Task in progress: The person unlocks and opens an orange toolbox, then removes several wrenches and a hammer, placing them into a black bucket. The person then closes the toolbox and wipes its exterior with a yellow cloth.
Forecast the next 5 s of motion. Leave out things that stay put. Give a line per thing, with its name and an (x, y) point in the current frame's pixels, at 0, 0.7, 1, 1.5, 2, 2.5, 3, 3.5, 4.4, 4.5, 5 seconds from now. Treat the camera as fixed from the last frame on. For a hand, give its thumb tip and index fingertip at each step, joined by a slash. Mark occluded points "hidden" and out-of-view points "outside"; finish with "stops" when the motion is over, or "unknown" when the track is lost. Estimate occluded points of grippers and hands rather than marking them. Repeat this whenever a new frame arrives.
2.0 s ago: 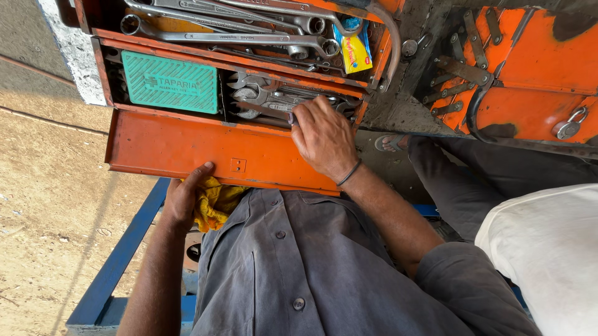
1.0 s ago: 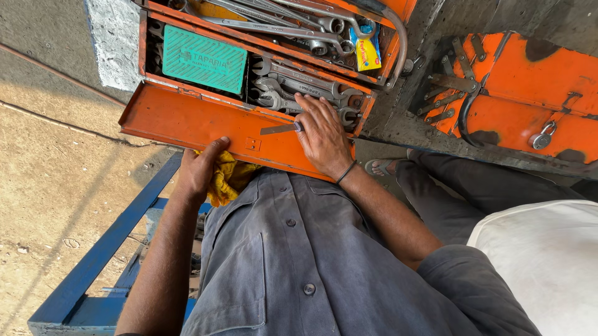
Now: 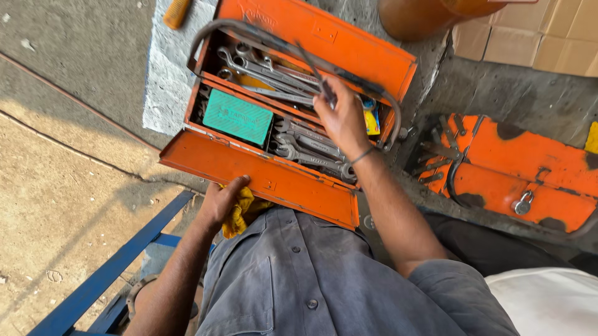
orange cantilever toolbox with chipped paint: (290, 107) (275, 96) (271, 105) (290, 92) (263, 124) (316, 112) (317, 114) (322, 103) (335, 93) stops
yellow cloth: (241, 211) (233, 160) (249, 162) (219, 174) (185, 144) (209, 88) (217, 95) (232, 79) (269, 66) (270, 65) (265, 78)
thin flat metal tool with purple grip: (317, 75) outside outside outside stops
silver padlock: (404, 133) (404, 133) (404, 133) (404, 133) (404, 133) (404, 133) (404, 133) (404, 133) (419, 137) (420, 140) (408, 145)
left hand: (245, 178)/(247, 178) (276, 162)/(273, 125) (271, 171)/(268, 139) (238, 175)/(234, 157) (221, 140)/(211, 124) (272, 104)/(279, 81) (269, 114)/(284, 86) (299, 107)/(300, 93) (299, 115)/(300, 88) (302, 115)/(301, 87) (316, 119)/(317, 88)
right hand: (314, 97)/(320, 76) (320, 88)/(329, 65) (315, 96)/(316, 82) (399, 34)/(422, 34) (389, 96)/(380, 112) (334, 96)/(337, 85) (357, 65)/(343, 76) (325, 120)/(345, 110) (394, 144)/(407, 142) (396, 143)/(409, 141) (382, 150)/(397, 133)

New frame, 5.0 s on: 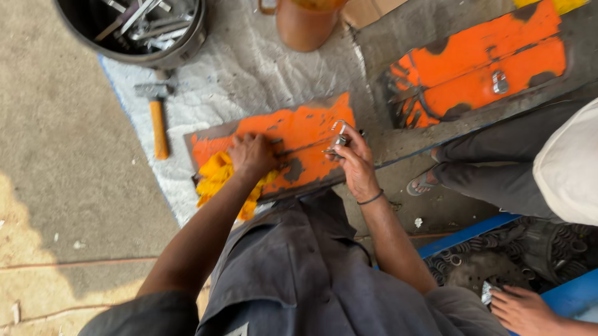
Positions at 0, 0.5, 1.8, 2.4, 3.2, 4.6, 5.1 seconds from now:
yellow cloth: (221, 177) (220, 179) (220, 179) (220, 179) (220, 179) (204, 183) (171, 332)
silver padlock: (341, 141) (295, 182) hidden (279, 155) (274, 153) (266, 164) (268, 235)
left hand: (282, 163)/(264, 142) (287, 163)/(271, 139) (286, 168)/(282, 154) (278, 164)/(278, 143) (275, 160)/(270, 144) (253, 155)/(247, 144) (146, 299)/(144, 294)
right hand: (339, 146)/(340, 125) (297, 172)/(295, 165) (286, 153)/(291, 163) (282, 146)/(290, 156) (276, 144)/(281, 152) (243, 129)/(239, 140) (285, 291)/(280, 294)

